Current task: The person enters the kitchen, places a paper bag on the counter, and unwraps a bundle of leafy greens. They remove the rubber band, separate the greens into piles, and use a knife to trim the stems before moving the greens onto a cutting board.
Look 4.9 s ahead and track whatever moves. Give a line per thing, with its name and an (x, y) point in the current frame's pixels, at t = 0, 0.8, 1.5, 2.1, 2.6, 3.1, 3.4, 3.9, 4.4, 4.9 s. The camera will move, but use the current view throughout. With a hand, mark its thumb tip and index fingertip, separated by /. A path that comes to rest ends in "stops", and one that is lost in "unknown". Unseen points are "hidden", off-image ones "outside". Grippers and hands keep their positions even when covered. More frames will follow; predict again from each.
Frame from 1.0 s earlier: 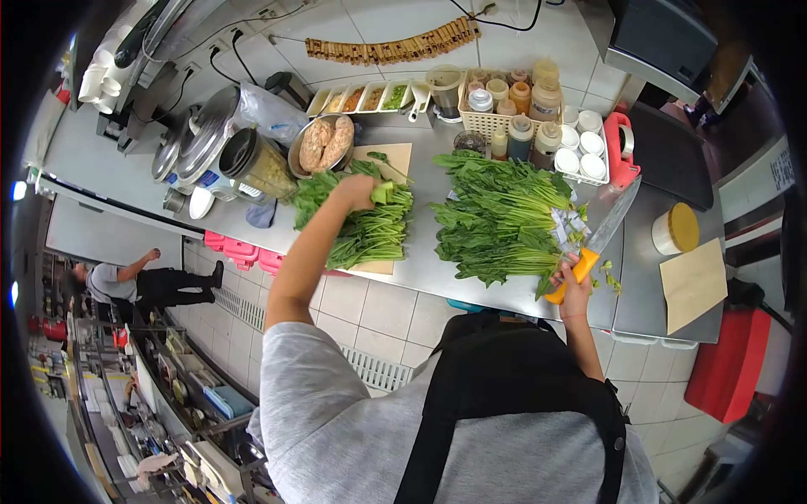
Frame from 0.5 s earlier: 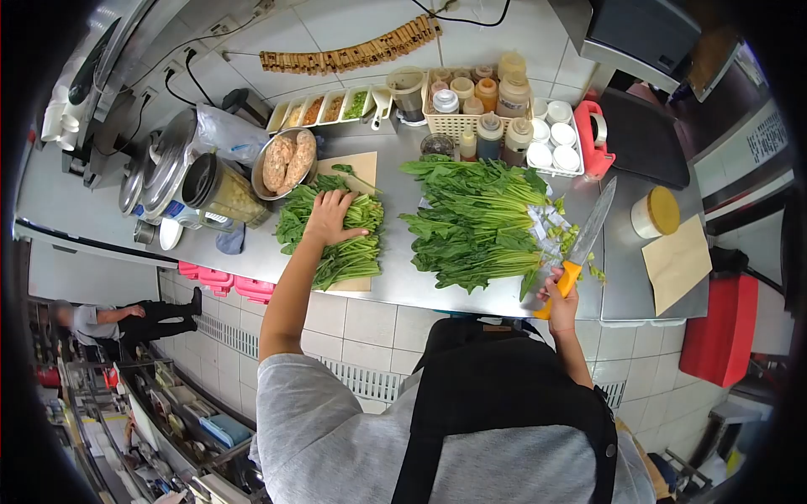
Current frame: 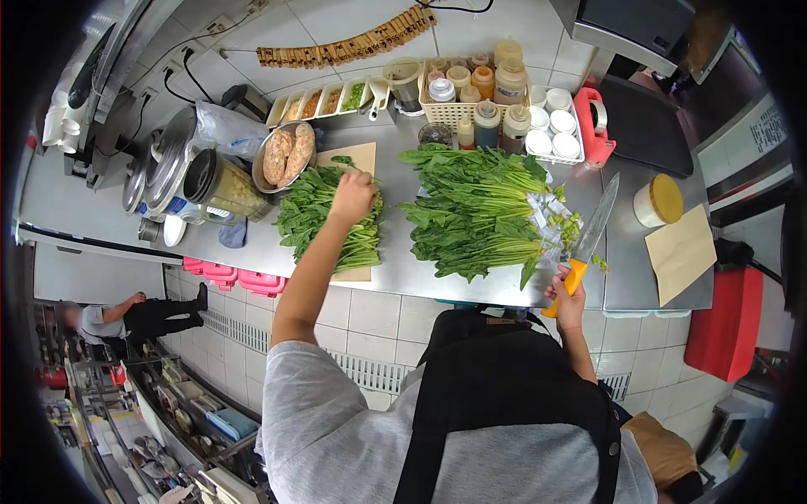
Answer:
knife with orange handle: (585, 247) (591, 257) (605, 278) (613, 279) (601, 272) (572, 250) (579, 212) (595, 200) (605, 225) (584, 248)
left hand: (376, 196)/(373, 189) (363, 159)/(360, 164) (553, 235)/(544, 231) (555, 196)/(556, 192) (459, 136)/(464, 128) (368, 163)/(369, 154) (506, 180)/(512, 173) (388, 182)/(387, 173) (352, 218)/(346, 192) (537, 185)/(546, 172)
right hand: (555, 276)/(559, 264) (563, 283)/(567, 273) (579, 304)/(582, 294) (585, 309)/(590, 299) (574, 304)/(577, 294) (550, 290)/(552, 279) (559, 233)/(556, 216) (573, 225)/(576, 220) (579, 253)/(586, 241) (563, 290)/(570, 277)

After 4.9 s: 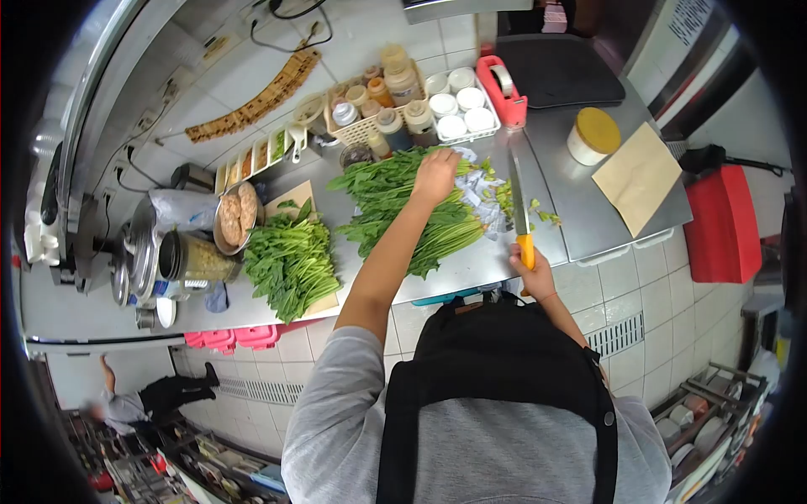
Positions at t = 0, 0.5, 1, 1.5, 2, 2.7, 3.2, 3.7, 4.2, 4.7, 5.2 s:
knife with orange handle: (521, 209) (523, 223) (492, 201) (486, 193) (527, 192) (555, 186) (527, 206) (517, 200) (554, 184) (537, 186) (537, 186)
bunch of leafy greens: (393, 173) (404, 164) (411, 179) (407, 177) (400, 173) (410, 190) (430, 216) (452, 224) (256, 287) (268, 269) (260, 265)
left hand: (453, 168)/(456, 153) (453, 157)/(442, 140) (467, 189)/(459, 173) (465, 184)/(460, 176) (430, 146)/(432, 138) (446, 162)/(437, 151) (468, 192)/(455, 183) (494, 196)/(488, 194) (252, 246)/(250, 243) (291, 274)/(291, 263) (295, 287)/(278, 253)
right hand: (513, 256)/(517, 242) (527, 272)/(532, 259) (500, 245)/(504, 234) (491, 226)/(497, 219) (521, 209)/(530, 206) (562, 211)/(573, 204) (538, 228)/(539, 230) (526, 215)/(529, 216) (559, 205)/(569, 191) (369, 244)/(365, 225) (315, 208)/(314, 204)

